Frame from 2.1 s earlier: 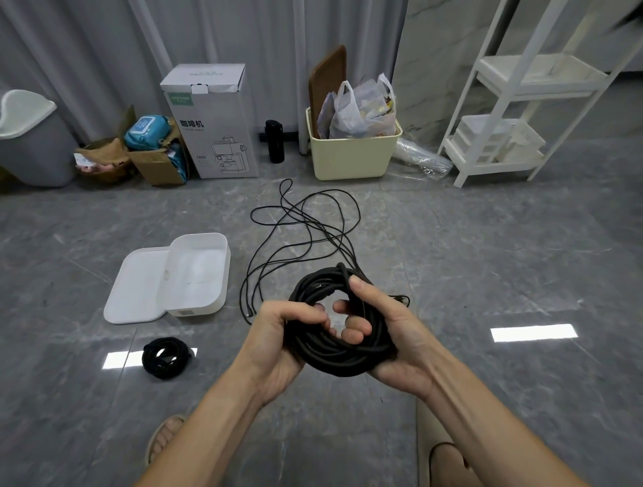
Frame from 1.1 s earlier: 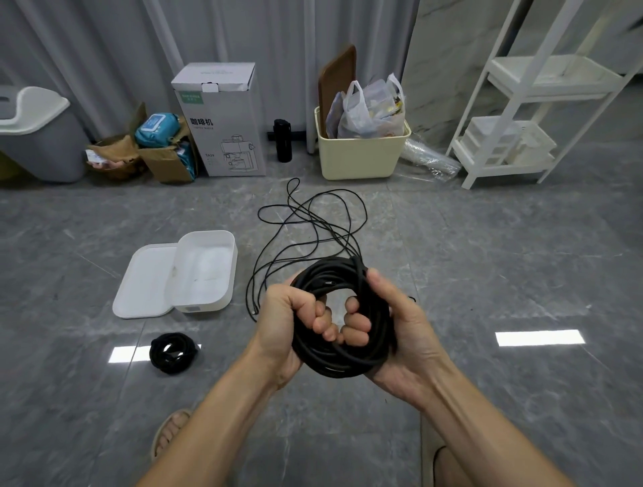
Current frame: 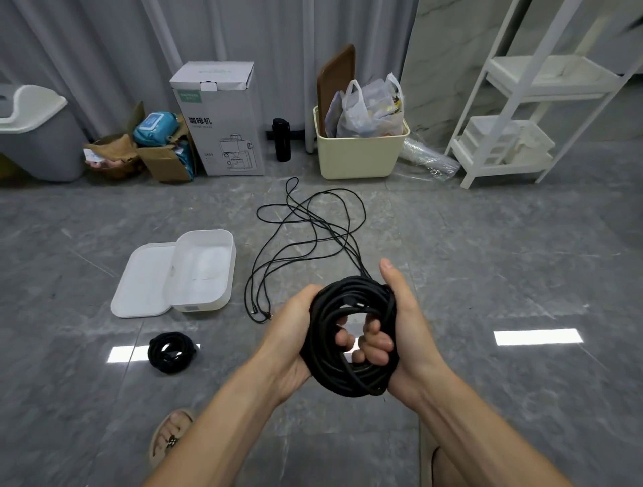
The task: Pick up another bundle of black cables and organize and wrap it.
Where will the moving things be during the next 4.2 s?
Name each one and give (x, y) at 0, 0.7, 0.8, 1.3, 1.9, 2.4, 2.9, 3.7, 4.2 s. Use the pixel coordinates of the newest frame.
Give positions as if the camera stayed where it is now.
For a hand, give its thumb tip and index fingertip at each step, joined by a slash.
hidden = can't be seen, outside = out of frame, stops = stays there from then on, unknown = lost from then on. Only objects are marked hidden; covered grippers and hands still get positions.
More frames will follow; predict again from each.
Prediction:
coiled black cable: (351, 336) (351, 341) (354, 334) (352, 338) (347, 332) (346, 326) (345, 336) (342, 335) (361, 320)
left hand: (332, 292)/(340, 312) (333, 279)/(360, 306) (325, 275)/(362, 306) (326, 275)/(338, 308) (311, 277)/(329, 315) (316, 269)/(336, 308) (318, 273)/(322, 307) (310, 269)/(327, 307) (382, 359)/(348, 258)
right hand: (378, 260)/(363, 320) (364, 271)/(367, 324) (372, 271)/(376, 320) (363, 271)/(355, 324) (360, 269)/(347, 322) (370, 265)/(367, 320) (358, 271)/(354, 329) (353, 276)/(354, 325) (375, 258)/(347, 292)

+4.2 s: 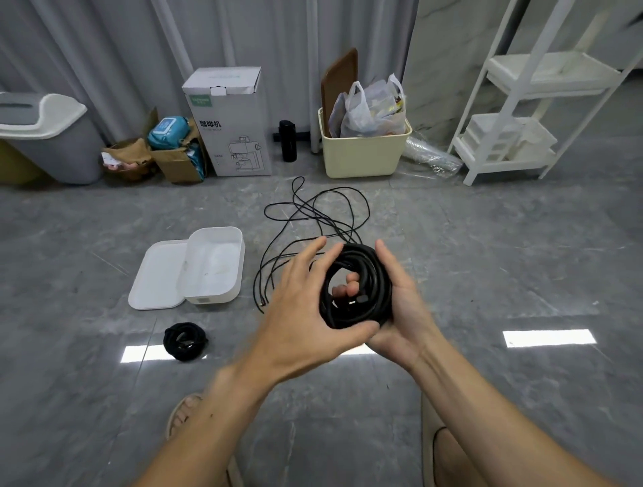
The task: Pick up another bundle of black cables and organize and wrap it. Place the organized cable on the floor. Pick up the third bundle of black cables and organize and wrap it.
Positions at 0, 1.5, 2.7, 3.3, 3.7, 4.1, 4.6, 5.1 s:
coiled black cable: (356, 286) (191, 310) (211, 308) (219, 310) (208, 304) stops
long loose black cable: (321, 221) (321, 221) (321, 221) (321, 221) (321, 221) (321, 221) (321, 221) (328, 238)
left hand: (376, 325)/(347, 239) (285, 317)/(262, 265) (248, 331)/(238, 301) (251, 332)/(233, 302) (256, 304)/(238, 281) (274, 291)/(258, 262) (279, 293)/(263, 274) (275, 299)/(267, 300)
right hand: (371, 239)/(346, 268) (270, 304)/(287, 272) (233, 316)/(241, 294) (238, 312)/(246, 290) (253, 299)/(262, 275) (286, 280)/(296, 256) (277, 289)/(285, 269) (282, 295)/(289, 278)

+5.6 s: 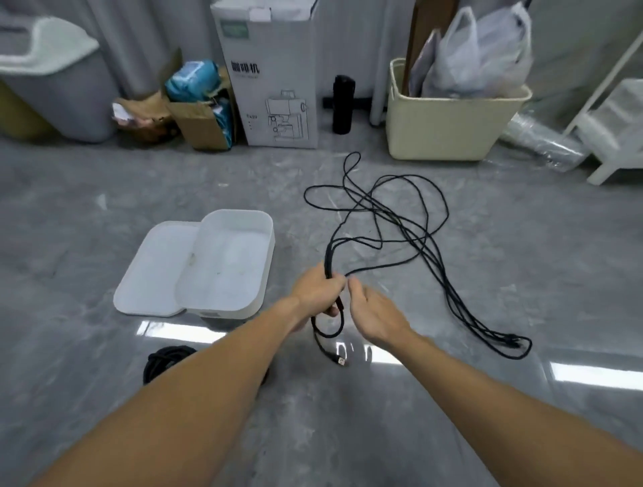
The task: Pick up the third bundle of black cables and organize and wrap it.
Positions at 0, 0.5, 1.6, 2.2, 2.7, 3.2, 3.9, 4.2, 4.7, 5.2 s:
long loose black cable: (397, 231) (432, 205) hidden hidden hidden hidden hidden hidden hidden hidden
left hand: (336, 281)/(338, 286) outside unknown
right hand: (354, 274)/(344, 293) outside unknown

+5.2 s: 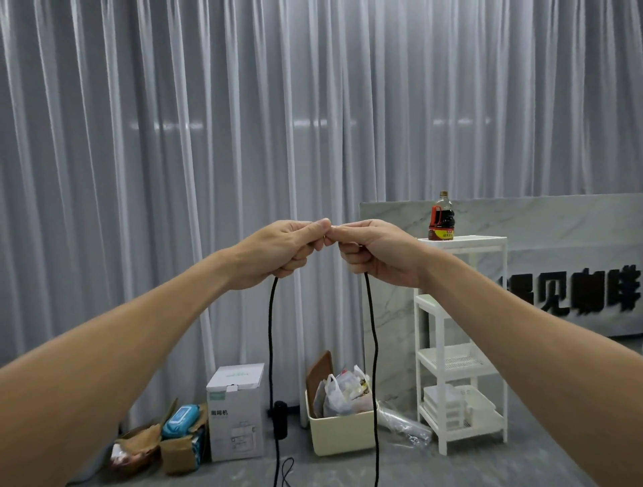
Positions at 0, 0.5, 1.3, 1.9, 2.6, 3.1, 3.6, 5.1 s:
long loose black cable: (329, 231) (285, 226) (304, 258) (275, 248) (291, 256) (300, 265) (291, 248) (302, 233)
left hand: (330, 220)/(321, 248) (202, 208)/(198, 232) (300, 249)/(302, 272) (223, 249)/(226, 261) (265, 248)/(268, 266) (292, 256)/(294, 280) (252, 237)/(257, 255) (272, 224)/(277, 241)
right hand: (325, 228)/(321, 249) (367, 236)/(366, 249) (311, 257)/(309, 270) (323, 257)/(323, 272) (316, 265)/(315, 282) (310, 265)/(308, 281) (329, 259)/(328, 275) (326, 254)/(331, 270)

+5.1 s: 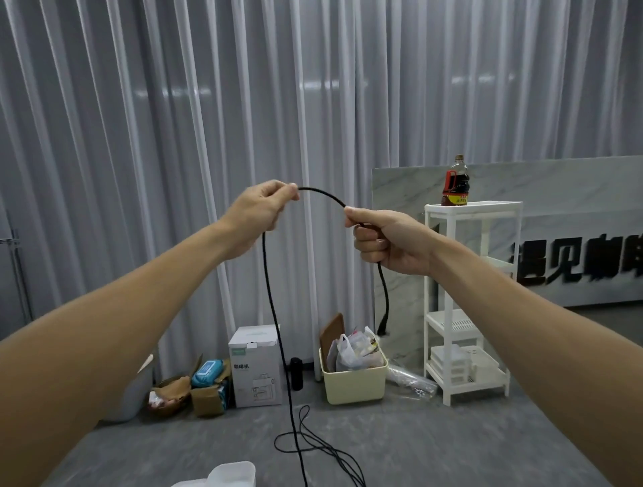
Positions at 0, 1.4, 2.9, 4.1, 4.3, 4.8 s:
long loose black cable: (323, 192) (295, 265) (325, 200) (319, 219) (314, 222) (322, 217)
left hand: (293, 184)/(299, 200) (296, 196)/(308, 203) (328, 192)/(331, 214) (290, 214)/(287, 235) (251, 225)/(249, 245) (321, 205)/(331, 232)
right hand: (345, 211)/(350, 226) (313, 223)/(298, 255) (321, 194)/(329, 214) (344, 215)/(358, 231) (378, 208)/(392, 225) (330, 208)/(343, 225)

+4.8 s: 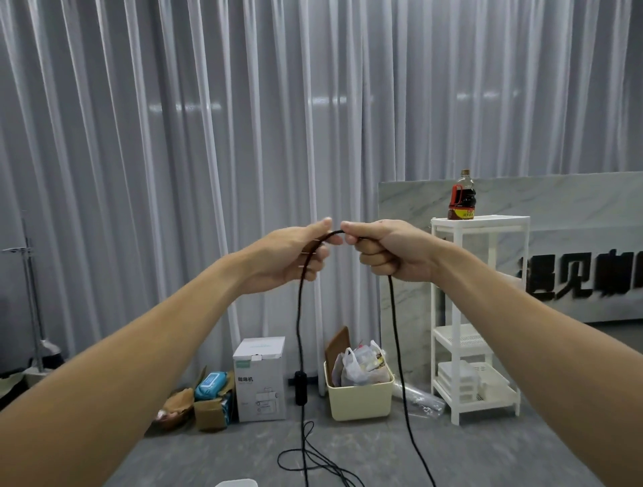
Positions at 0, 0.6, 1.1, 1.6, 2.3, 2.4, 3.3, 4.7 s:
long loose black cable: (334, 233) (328, 229) (333, 239) (318, 217) (322, 230) (316, 227) (339, 226) (324, 212)
left hand: (333, 221)/(343, 247) (278, 240)/(291, 254) (332, 232)/(338, 252) (250, 234)/(251, 251) (268, 241)/(280, 256) (247, 244)/(259, 258) (305, 231)/(307, 239) (288, 236)/(294, 248)
right hand: (342, 224)/(354, 241) (377, 233)/(375, 244) (337, 237)/(338, 249) (390, 215)/(391, 226) (373, 226)/(376, 237) (381, 223)/(383, 234) (375, 227)/(377, 240) (360, 215)/(363, 225)

